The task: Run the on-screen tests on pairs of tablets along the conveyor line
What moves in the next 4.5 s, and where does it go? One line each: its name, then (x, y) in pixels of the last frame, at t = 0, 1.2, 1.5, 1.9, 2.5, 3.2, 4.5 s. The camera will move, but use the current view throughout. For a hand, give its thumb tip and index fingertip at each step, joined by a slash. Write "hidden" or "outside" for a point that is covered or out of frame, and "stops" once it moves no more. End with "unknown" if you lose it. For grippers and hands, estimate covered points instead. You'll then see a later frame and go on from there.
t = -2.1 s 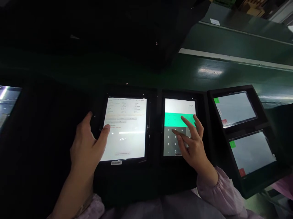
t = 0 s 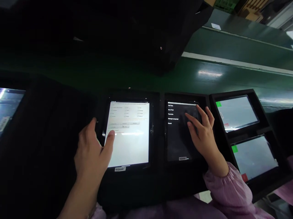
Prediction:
left hand: (111, 130)/(92, 120) (106, 130)/(91, 119) (108, 131)/(93, 120) (108, 131)/(91, 120) (106, 129)/(90, 118) (103, 130)/(89, 119) unknown
right hand: (189, 123)/(184, 115) (185, 131)/(176, 126) (172, 139)/(166, 131) (195, 119)/(188, 117) (192, 116)/(186, 111) (189, 130)/(182, 126) (206, 131)/(200, 122)

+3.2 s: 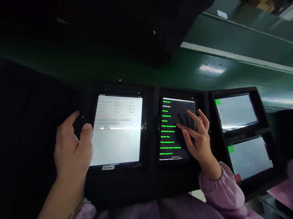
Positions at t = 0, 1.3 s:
right hand: (184, 129)/(176, 125) (202, 130)/(197, 120)

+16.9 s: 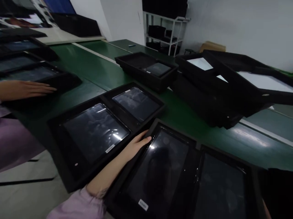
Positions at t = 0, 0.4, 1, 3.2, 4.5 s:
black foam tray with two tablets: (190, 182) (205, 193) (199, 177) (207, 169) (210, 170)
left hand: (154, 136)/(153, 131) (198, 191)/(199, 159) (190, 171)/(201, 147) unknown

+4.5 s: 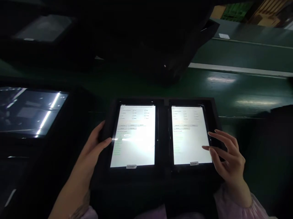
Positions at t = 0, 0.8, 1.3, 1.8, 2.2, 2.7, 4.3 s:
left hand: (112, 135)/(106, 121) (133, 150)/(98, 131) (128, 160)/(99, 135) (117, 162)/(100, 138) (117, 164)/(101, 138) (120, 164)/(102, 138) unknown
right hand: (210, 149)/(202, 150) (212, 162)/(202, 157) (205, 170)/(196, 170) (191, 171)/(183, 167) (196, 169)/(188, 167) (196, 168)/(188, 168) (212, 134)/(204, 132)

